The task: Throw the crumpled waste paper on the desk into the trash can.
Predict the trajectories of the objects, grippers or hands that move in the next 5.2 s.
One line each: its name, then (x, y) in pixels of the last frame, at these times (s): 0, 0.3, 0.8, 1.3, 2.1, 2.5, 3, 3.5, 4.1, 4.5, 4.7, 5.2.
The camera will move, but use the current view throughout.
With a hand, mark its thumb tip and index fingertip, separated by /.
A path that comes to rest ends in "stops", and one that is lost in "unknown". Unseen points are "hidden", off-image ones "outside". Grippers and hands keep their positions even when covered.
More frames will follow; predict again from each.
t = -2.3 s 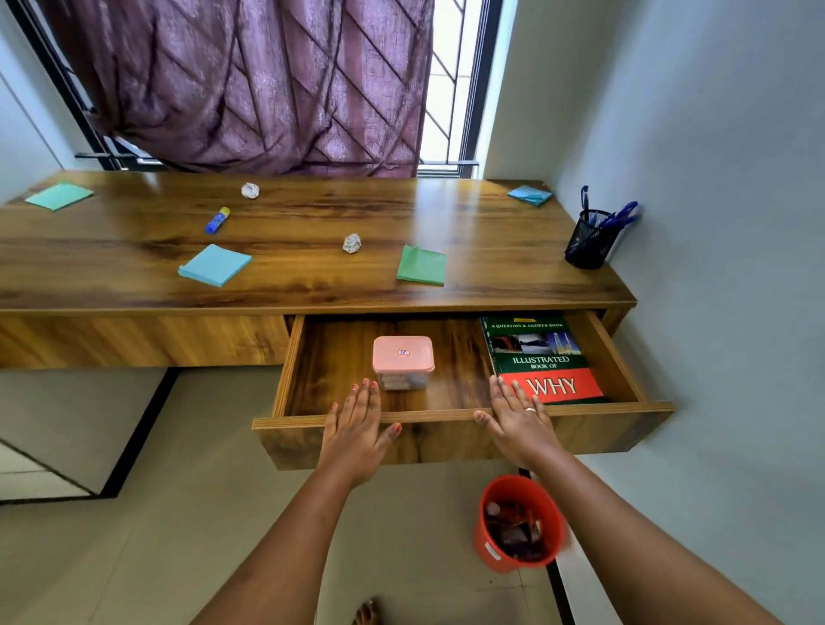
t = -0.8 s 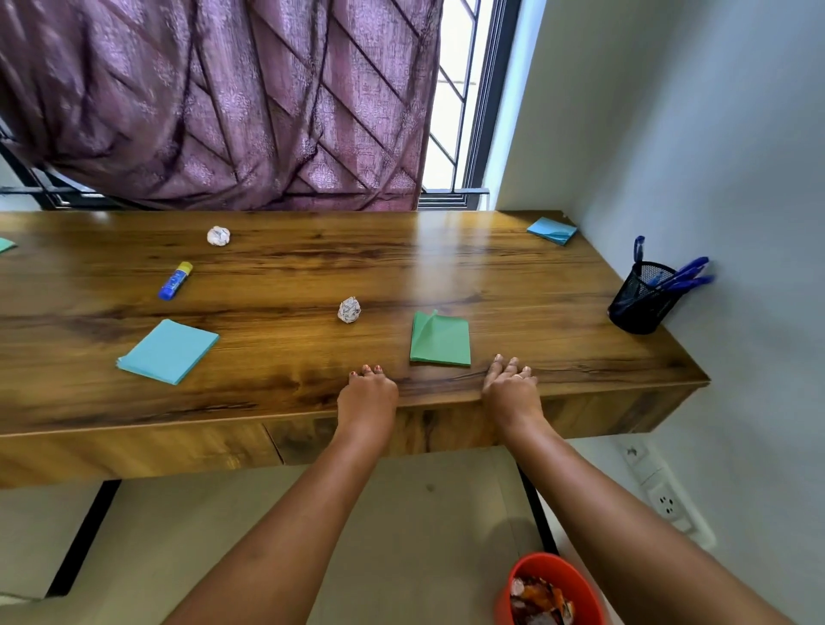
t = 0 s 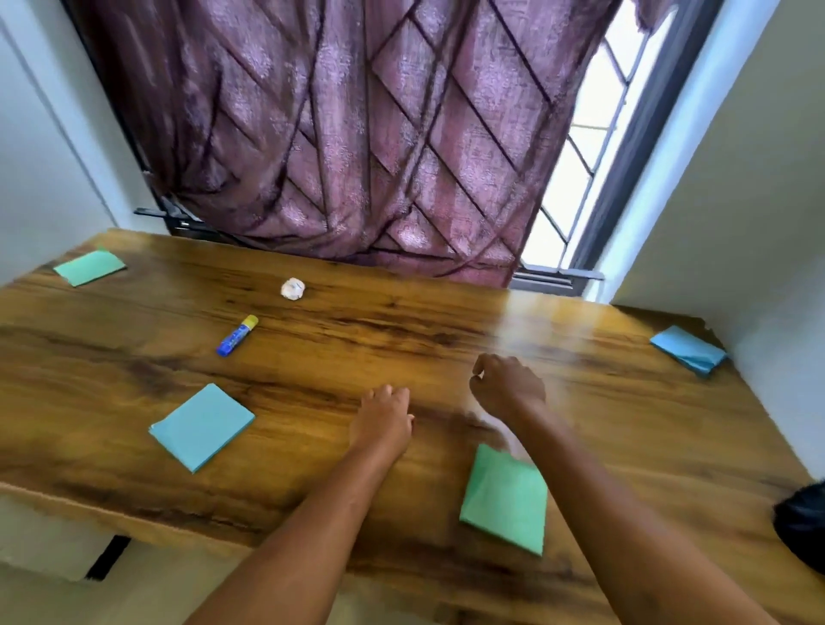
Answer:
crumpled paper ball: hidden hidden (162, 340) (76, 316) (46, 310) (30, 307) (103, 312) (224, 389) (402, 582) outside outside outside
crumpled paper ball: (293, 289) (293, 289) (289, 289) hidden hidden (101, 315) (151, 324) (268, 393) (409, 592) outside outside outside
crumpled paper ball: hidden outside outside outside outside (18, 284) (98, 291) (236, 355) (375, 550) outside outside outside
left hand: (408, 406)/(402, 393) (302, 356)/(309, 359) (184, 332)/(179, 341) (97, 308)/(87, 312) outside (8, 274)/(29, 279) (59, 281)/(85, 281) (215, 377)/(224, 350) (353, 536)/(376, 526) outside outside outside
right hand: (479, 377)/(475, 372) (379, 343)/(374, 344) (287, 295)/(284, 275) (222, 266)/(228, 271) (39, 300)/(37, 306) (42, 271)/(38, 300) (110, 277)/(102, 288) (259, 332)/(229, 351) (394, 535)/(366, 540) outside outside outside

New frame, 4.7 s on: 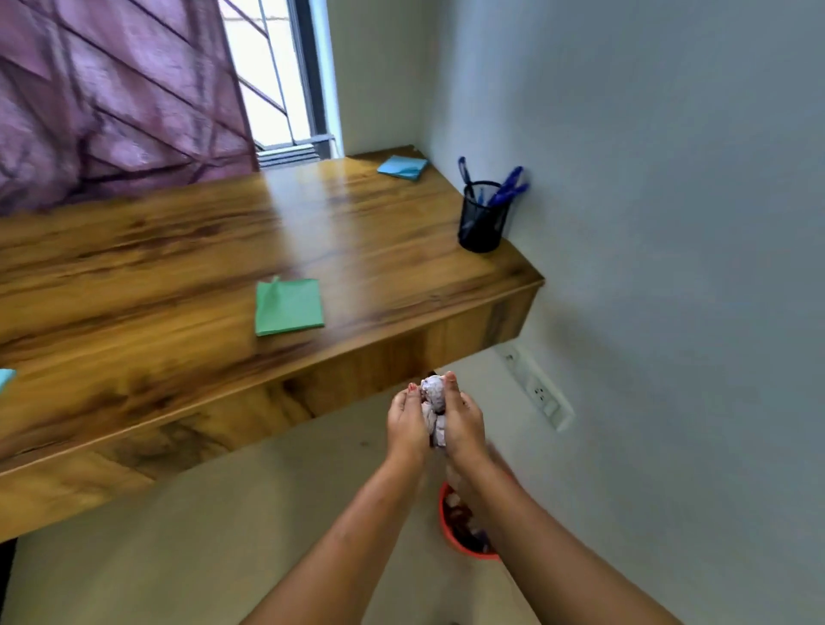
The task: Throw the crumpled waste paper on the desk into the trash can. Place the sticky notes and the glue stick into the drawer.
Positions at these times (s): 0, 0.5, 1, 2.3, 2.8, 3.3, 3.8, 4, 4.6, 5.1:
wooden desk drawer: (58, 496) (58, 496) (58, 496) (58, 496) (58, 496) (58, 496) (58, 496) (58, 496) outside outside
crumpled paper ball: (428, 415) (499, 462) (490, 496) hidden hidden hidden hidden hidden hidden hidden
crumpled paper ball: (441, 430) (510, 476) (501, 507) hidden hidden hidden hidden hidden hidden hidden
crumpled paper ball: (433, 390) (504, 440) (500, 482) hidden hidden hidden hidden hidden hidden hidden
left hand: (416, 389)/(430, 391) (488, 436)/(496, 445) (485, 474)/(488, 478) (438, 473)/(444, 468) (277, 484)/(284, 480) outside outside outside outside outside
right hand: (444, 376)/(424, 394) (506, 432)/(493, 441) (501, 479)/(491, 485) (457, 472)/(451, 477) (338, 465)/(336, 469) (89, 603)/(88, 613) (24, 561)/(26, 549) (57, 540)/(39, 538) (51, 541)/(48, 525) (40, 598)/(35, 601)

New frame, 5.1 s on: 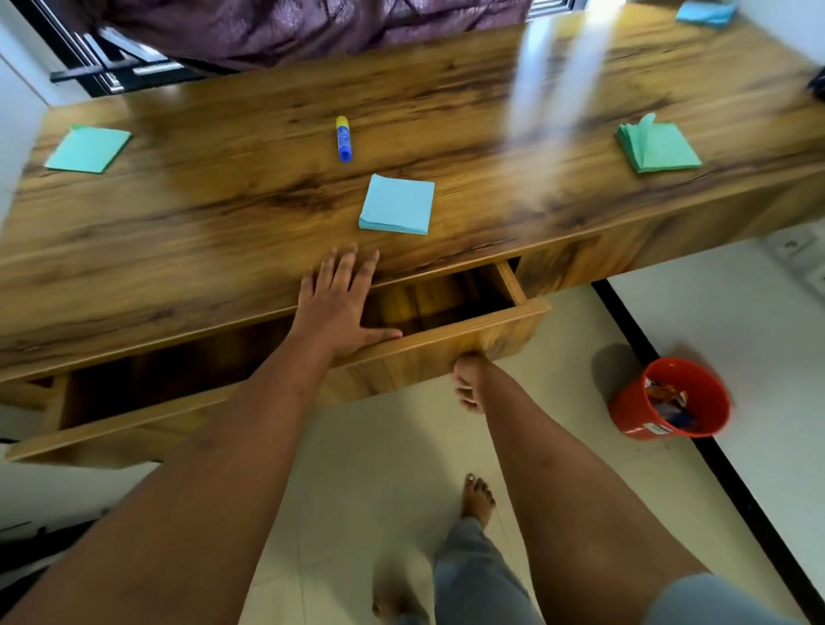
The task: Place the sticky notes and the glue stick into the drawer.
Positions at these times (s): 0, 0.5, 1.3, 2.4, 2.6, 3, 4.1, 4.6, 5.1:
wooden desk drawer: (284, 380) (281, 385) (309, 416) (297, 412) stops
green sticky note pad: (659, 147) (659, 147) (659, 147) (659, 147) (659, 147) (659, 147) (604, 144) (658, 72) (673, 53)
left hand: (401, 327)/(371, 246) (386, 390)/(385, 377) (411, 549)/(399, 600) (543, 453)/(540, 446) (624, 394)/(615, 396) (786, 214)/(787, 215) (662, 124)/(622, 108) (709, 58)/(677, 56) (653, 12)/(651, 33)
right hand: (451, 373)/(450, 374) (449, 379)/(453, 377) (494, 532)/(509, 519) (567, 490)/(546, 479) (644, 385)/(627, 390) outside/(793, 243) (775, 75)/(752, 84) (721, 37)/(717, 22) (702, 33)/(707, 23)

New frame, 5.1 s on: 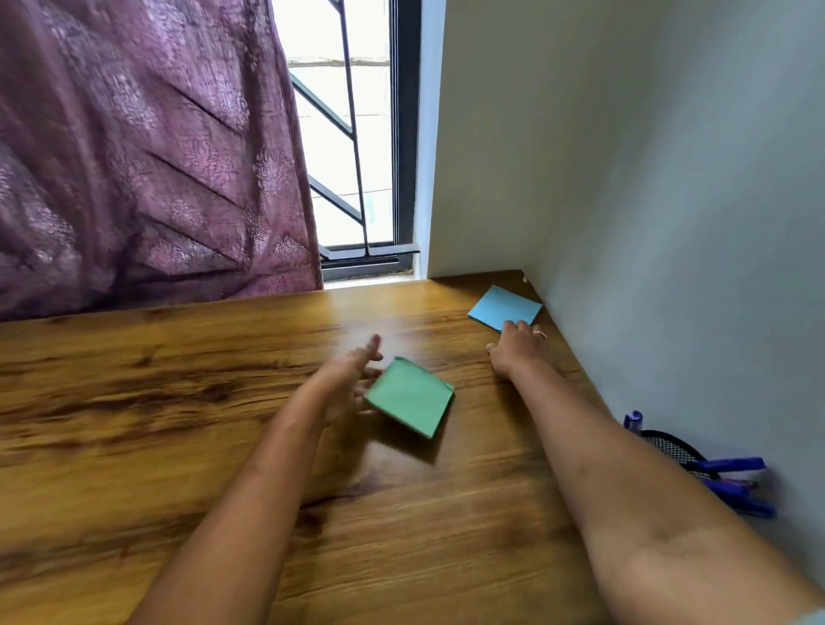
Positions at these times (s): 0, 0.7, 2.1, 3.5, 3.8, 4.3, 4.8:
green sticky note pad: (410, 396) (418, 381) outside outside outside outside outside
blue sticky note pad: (504, 309) (469, 352) outside hidden outside outside hidden
left hand: (383, 341)/(386, 362) (393, 372)/(389, 363) outside unknown
right hand: (491, 342)/(507, 323) (473, 365)/(510, 328) outside outside outside outside outside

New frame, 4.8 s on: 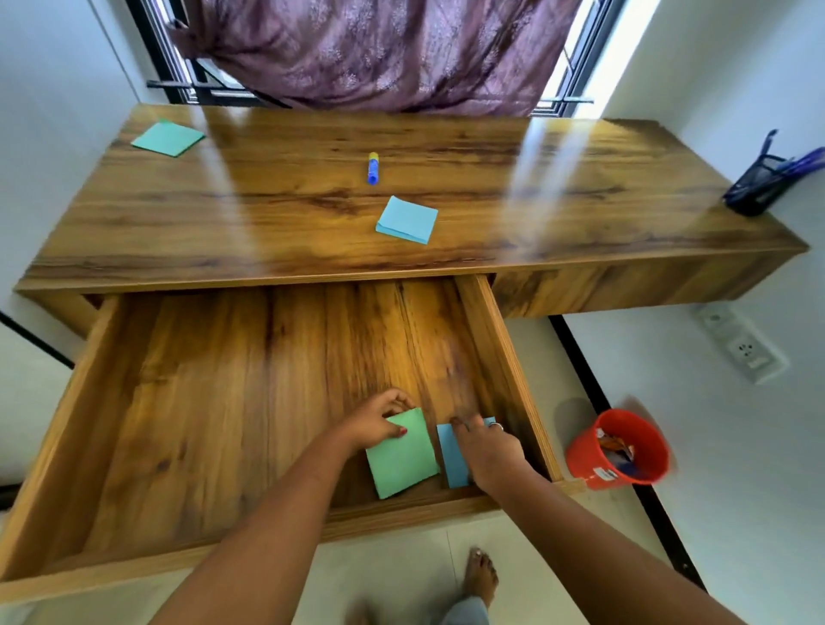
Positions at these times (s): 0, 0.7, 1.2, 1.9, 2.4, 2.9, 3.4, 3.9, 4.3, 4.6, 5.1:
green sticky note pad: (401, 454) (414, 467) (426, 456) (412, 473) stops
light blue sticky note pad: (407, 219) (407, 219) (407, 219) (407, 219) (402, 219) (327, 209) (254, 191) (243, 185) (248, 178) (259, 199) (279, 254)
green sticky note pad: (168, 138) (168, 138) (168, 138) (168, 138) (168, 138) (168, 138) (168, 138) (174, 139) (178, 190) (192, 218) (220, 255)
left hand: (404, 433)/(413, 410) (436, 460)/(423, 411) (444, 477)/(429, 409) (393, 290)/(371, 271) (367, 246)/(348, 235) (283, 230)/(272, 209) (213, 200)/(189, 184) (215, 164)/(176, 146) (214, 215)/(192, 196) (208, 257)/(192, 236) (208, 279)/(211, 272)
right hand: (477, 463)/(457, 413) (467, 463)/(451, 409) (468, 470)/(452, 413) (395, 267)/(398, 252) (387, 225)/(415, 192) (337, 205)/(352, 198) (267, 189)/(266, 185) (253, 182)/(256, 178) (251, 182)/(262, 173) (263, 207)/(276, 193) (282, 271)/(325, 238)

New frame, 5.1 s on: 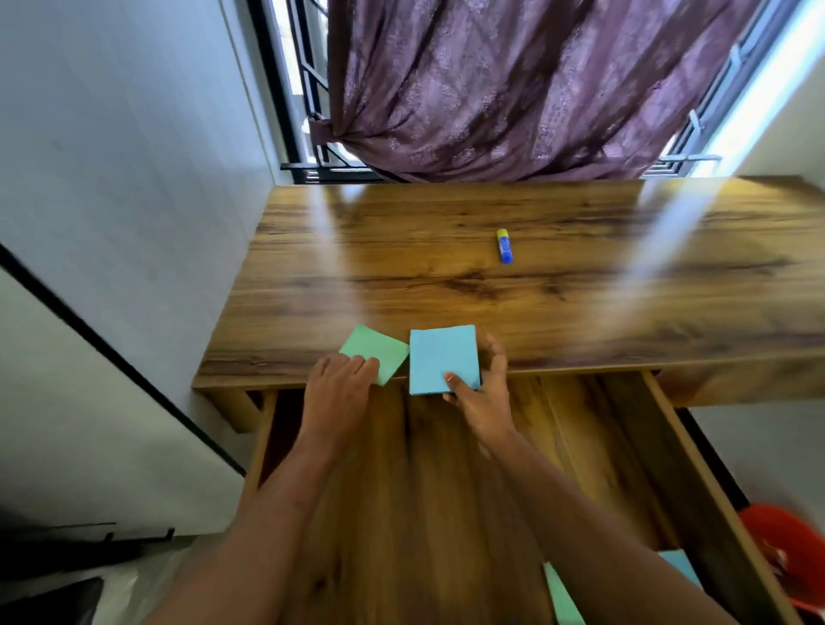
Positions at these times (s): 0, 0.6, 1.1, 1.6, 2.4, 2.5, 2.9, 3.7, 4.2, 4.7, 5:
light blue sticky note pad: (443, 358) (605, 477) (607, 485) (621, 507) (629, 510) (628, 509) (643, 512) (625, 513) stops
green sticky note pad: (374, 352) (526, 479) (536, 510) (546, 515) (557, 512) (557, 512) (561, 516) stops
blue and yellow glue stick: (504, 245) (504, 245) (504, 245) (504, 245) (504, 245) (504, 245) (504, 245) (504, 245) (505, 243) (507, 302) (495, 427)
left hand: (369, 382)/(371, 374) (533, 446)/(537, 433) (554, 507)/(543, 459) (574, 543)/(553, 472) (587, 542)/(564, 472) (588, 541)/(562, 472) (583, 513)/(563, 448) (474, 305)/(459, 276) (468, 296)/(459, 277) (480, 331)/(478, 329) (480, 420)/(485, 422)
right hand: (444, 375)/(483, 337) (637, 494)/(641, 453) (594, 508)/(583, 459) (598, 517)/(595, 471) (602, 530)/(598, 474) (604, 533)/(597, 476) (590, 495)/(593, 469) (505, 292)/(513, 271) (491, 266)/(502, 250) (511, 318)/(505, 302) (501, 456)/(490, 428)

